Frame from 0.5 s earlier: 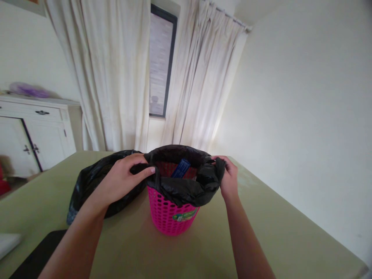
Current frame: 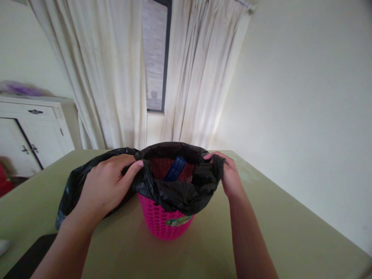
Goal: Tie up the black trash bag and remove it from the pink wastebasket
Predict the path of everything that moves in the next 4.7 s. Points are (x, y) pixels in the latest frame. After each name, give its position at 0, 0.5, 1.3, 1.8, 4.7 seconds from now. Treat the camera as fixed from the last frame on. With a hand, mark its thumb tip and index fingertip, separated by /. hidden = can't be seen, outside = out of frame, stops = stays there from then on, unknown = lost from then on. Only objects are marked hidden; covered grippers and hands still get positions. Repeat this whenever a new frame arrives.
filled black trash bag: (178, 180) (171, 183) (170, 182) (168, 181) (172, 187)
left hand: (140, 161)/(137, 170) (123, 154)/(116, 177) (123, 149)/(118, 133) (135, 163)/(116, 126) (151, 193)/(149, 156)
right hand: (212, 158)/(205, 159) (206, 170)/(199, 165) (224, 152)/(221, 154) (210, 154)/(207, 160) (229, 141)/(217, 141)

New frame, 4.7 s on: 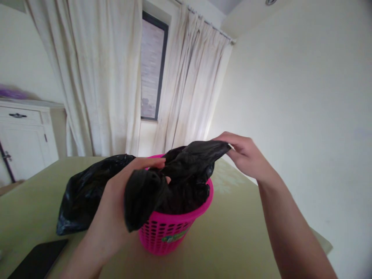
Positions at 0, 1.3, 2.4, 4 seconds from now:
filled black trash bag: (180, 182) (181, 187) (178, 192) (175, 196)
left hand: (164, 187)/(163, 159) (184, 205)/(176, 158) (156, 187)/(178, 167) (171, 177)/(169, 163)
right hand: (219, 148)/(211, 148) (178, 160)/(174, 157) (155, 166)/(163, 161) (158, 180)/(149, 176)

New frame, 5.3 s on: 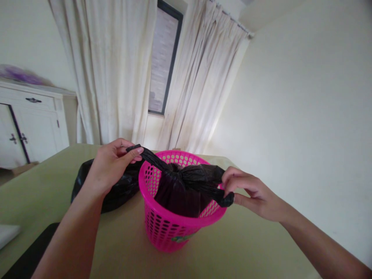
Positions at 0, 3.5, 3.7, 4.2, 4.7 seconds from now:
filled black trash bag: (181, 190) (255, 215) stops
empty black trash bag: (110, 188) (174, 214) (175, 207) (186, 214) (187, 216)
left hand: (145, 149)/(136, 148) (126, 160)/(122, 158) (109, 137)/(118, 132) (166, 159)/(156, 148) (173, 171)/(170, 171)
right hand: (229, 195)/(225, 198) (203, 183)/(189, 160) (212, 162)/(200, 158) (194, 185)/(187, 181) (187, 188)/(182, 185)

